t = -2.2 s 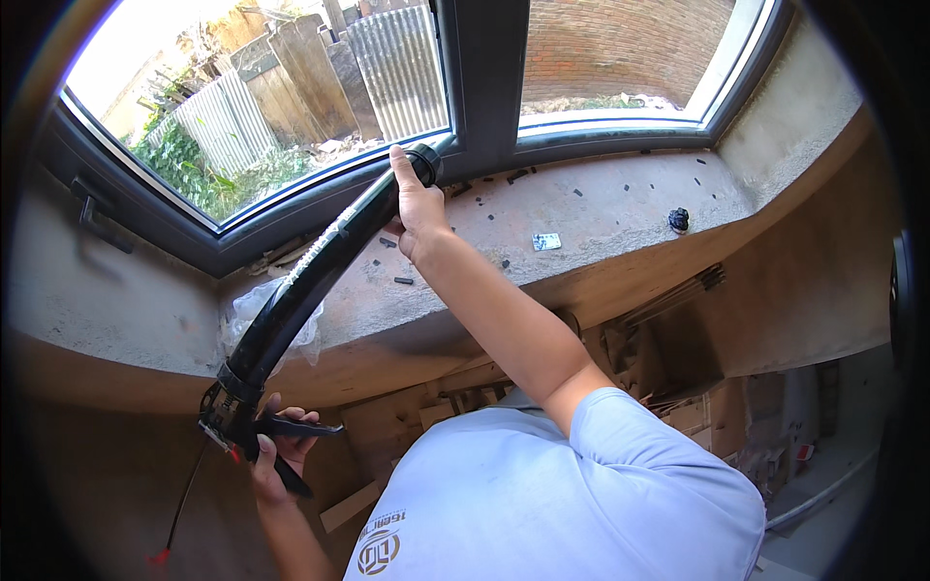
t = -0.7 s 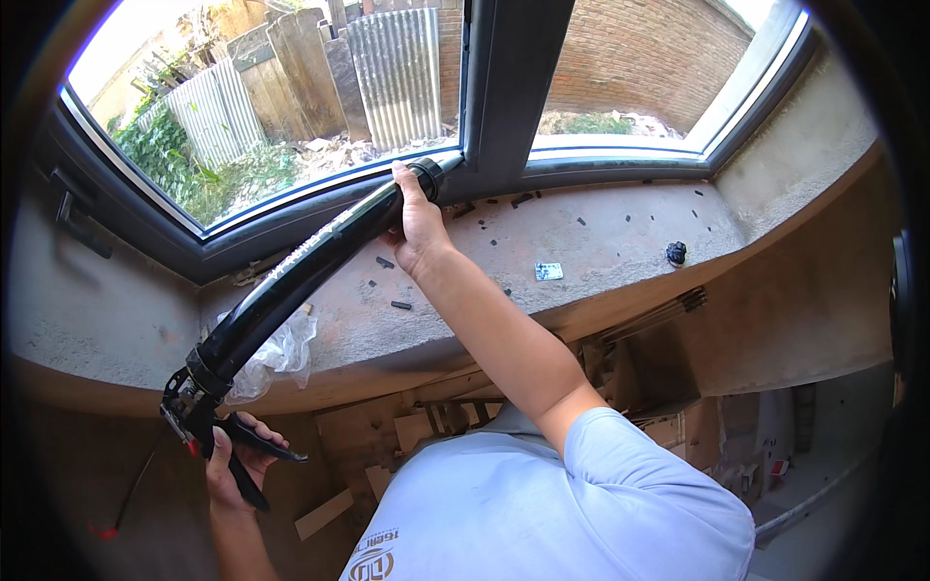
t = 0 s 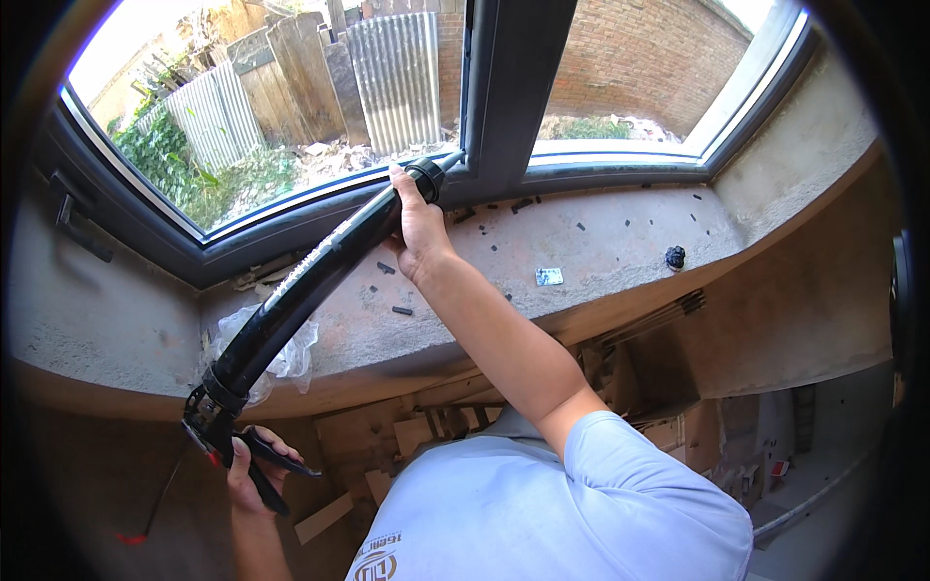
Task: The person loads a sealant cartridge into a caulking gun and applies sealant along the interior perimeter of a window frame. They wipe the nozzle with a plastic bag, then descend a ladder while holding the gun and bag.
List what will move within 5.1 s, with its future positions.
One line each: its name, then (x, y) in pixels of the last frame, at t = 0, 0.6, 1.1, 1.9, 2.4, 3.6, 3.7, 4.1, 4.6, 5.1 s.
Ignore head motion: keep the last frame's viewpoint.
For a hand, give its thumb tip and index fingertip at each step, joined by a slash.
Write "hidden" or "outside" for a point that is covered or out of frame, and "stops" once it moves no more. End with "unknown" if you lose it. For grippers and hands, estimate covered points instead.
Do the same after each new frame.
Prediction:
black caulking gun: (285, 308) (286, 301) (274, 290) (240, 261) (220, 248) (179, 234) (179, 233) (169, 232) (153, 219) (133, 202)
left hand: (229, 439)/(264, 436) (230, 444)/(266, 447) (217, 446)/(257, 456) (170, 459)/(226, 479) (151, 468)/(208, 487) (112, 474)/(159, 449) (113, 477)/(159, 449) (112, 481)/(156, 450) (105, 485)/(148, 449) (92, 481)/(132, 438)
right hand: (399, 166)/(388, 191) (393, 150)/(386, 176) (388, 127)/(380, 157) (380, 81)/(369, 117) (377, 52)/(357, 95) (368, 21)/(347, 62) (367, 20)/(348, 61) (368, 6)/(347, 47) outside/(345, 26) outside

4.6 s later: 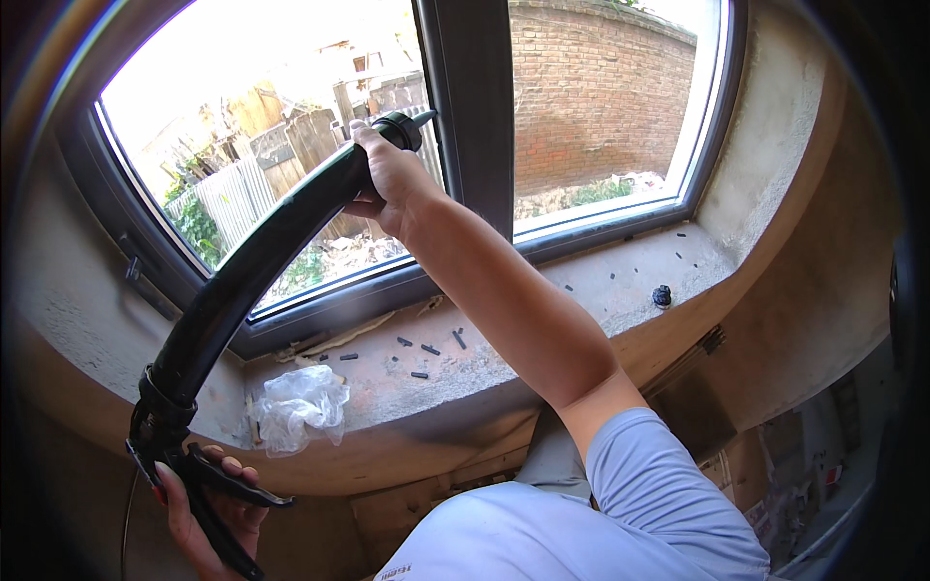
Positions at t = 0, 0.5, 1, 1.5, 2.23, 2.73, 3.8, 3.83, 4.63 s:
black caulking gun: (232, 285) (221, 271) (218, 285) (290, 365) (303, 342) (308, 334) (310, 329) (296, 320) (298, 322)
left hand: (156, 467)/(204, 447) (145, 459)/(192, 435) (162, 532)/(206, 463) (255, 572)/(263, 504) (276, 518)/(263, 462) (277, 502)/(267, 452) (265, 496)/(265, 449) (264, 495)/(266, 449) (249, 494)/(256, 448)
right hand: (358, 123)/(350, 152) (352, 98)/(343, 130) (315, 104)/(309, 134) (351, 231)/(350, 246) (384, 214)/(373, 227) (385, 210)/(379, 229) (385, 204)/(381, 225) (385, 204)/(381, 225) (379, 193)/(374, 217)

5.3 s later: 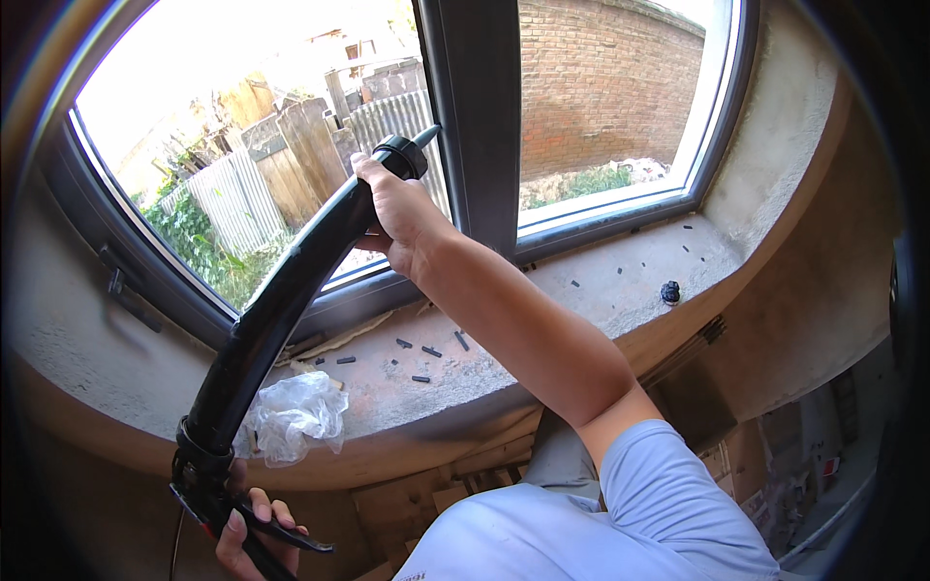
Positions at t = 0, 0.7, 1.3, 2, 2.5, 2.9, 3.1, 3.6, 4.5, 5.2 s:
black caulking gun: (266, 318) (240, 295) (206, 273) (284, 392) (332, 442) (327, 470) (277, 513) outside (369, 557) (605, 397)
left hand: (227, 511)/(232, 458) (204, 503)/(213, 446) (174, 492)/(185, 427) outside/(254, 529) outside/(302, 544) (334, 561)/(315, 547) (374, 540)/(334, 512) outside (286, 555)/(303, 511) (541, 374)/(560, 363)
right hand: (359, 155)/(355, 182) (346, 117)/(342, 150) (327, 67)/(323, 97) (369, 221)/(360, 244) (357, 342)/(357, 349) (293, 439)/(305, 406) (275, 548)/(265, 503) (411, 542)/(420, 536) (566, 448)/(698, 412) (692, 485)/(711, 446)

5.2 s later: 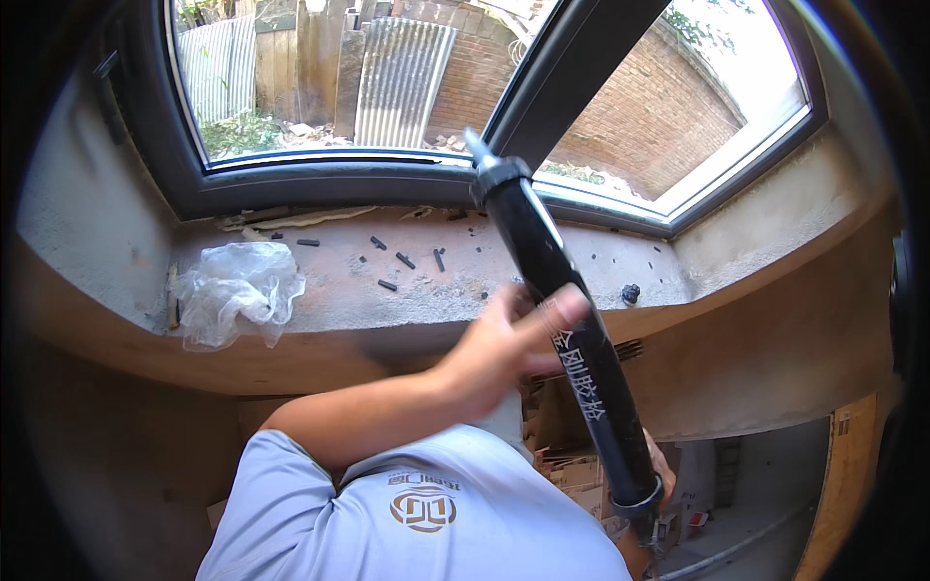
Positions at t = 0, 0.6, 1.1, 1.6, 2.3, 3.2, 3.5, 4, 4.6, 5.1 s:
black caulking gun: (584, 356) (593, 309) (612, 254) (614, 236) (615, 220) (626, 205) (624, 200) (617, 197) (608, 186) (589, 176)
left hand: (579, 304)/(566, 307) (545, 245)/(567, 252) (532, 192)/(565, 200) (524, 176)/(551, 186) (515, 164)/(545, 175) (514, 152)/(545, 165) (503, 147)/(537, 164) (487, 146)/(522, 152) (464, 140)/(506, 143) (426, 138)/(461, 139)
right hand: (628, 465)/(648, 434) (657, 486)/(650, 444) (748, 465)/(721, 422) (744, 412)/(726, 385) (777, 394)/(767, 374) (788, 394)/(782, 368) (791, 389)/(786, 363) (799, 382)/(796, 353) (814, 368)/(811, 335) (814, 347)/(808, 310)

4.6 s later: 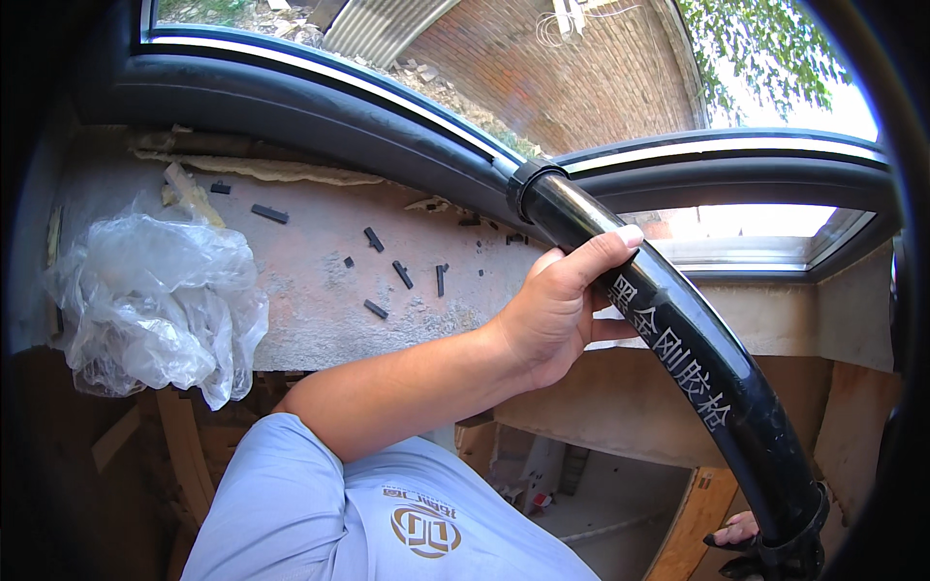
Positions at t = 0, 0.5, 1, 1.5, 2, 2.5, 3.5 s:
black caulking gun: (703, 356) (704, 350) (521, 417) (497, 431) (454, 364) (467, 339) (438, 452)
crumpled clear plastic bag: (163, 305) (163, 305) (163, 305) (163, 305) (163, 305) (124, 301) (168, 250)
left hand: (631, 233)/(649, 247) (608, 212)/(630, 230) (508, 418)/(523, 347) (457, 437)/(463, 383) (389, 446)/(385, 414) (185, 329)/(131, 308) (176, 314)/(153, 265)
right hand: (742, 527)/(744, 492) (747, 514)/(750, 477) (634, 519)/(623, 487) (570, 508)/(551, 473) (567, 497)/(543, 476) (573, 494)/(561, 485) (593, 502)/(595, 490)

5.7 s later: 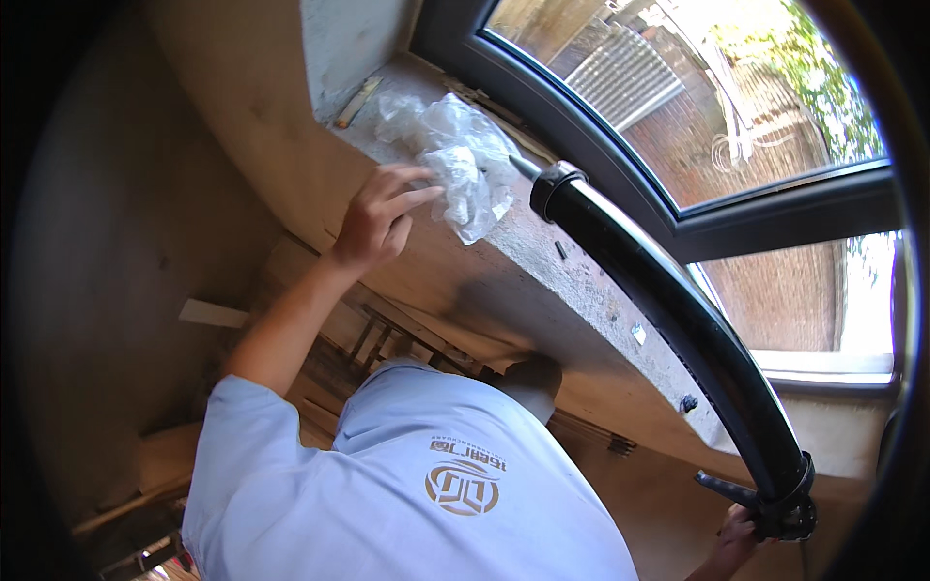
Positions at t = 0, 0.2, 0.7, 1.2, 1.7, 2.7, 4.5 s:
black caulking gun: (690, 322) (659, 338) (579, 411) (594, 408) (615, 425) (836, 406) hidden
left hand: (400, 206)/(441, 188) (497, 263)/(520, 251) (569, 288)/(587, 298) (577, 320)/(604, 305) (653, 388)/(652, 369) (884, 366)/(870, 350) unknown
right hand: (772, 514)/(779, 510) (726, 565)/(692, 544) (573, 527)/(596, 509) (600, 513)/(611, 490) (618, 491)/(611, 484) (764, 481)/(769, 435) (849, 488)/(839, 462)

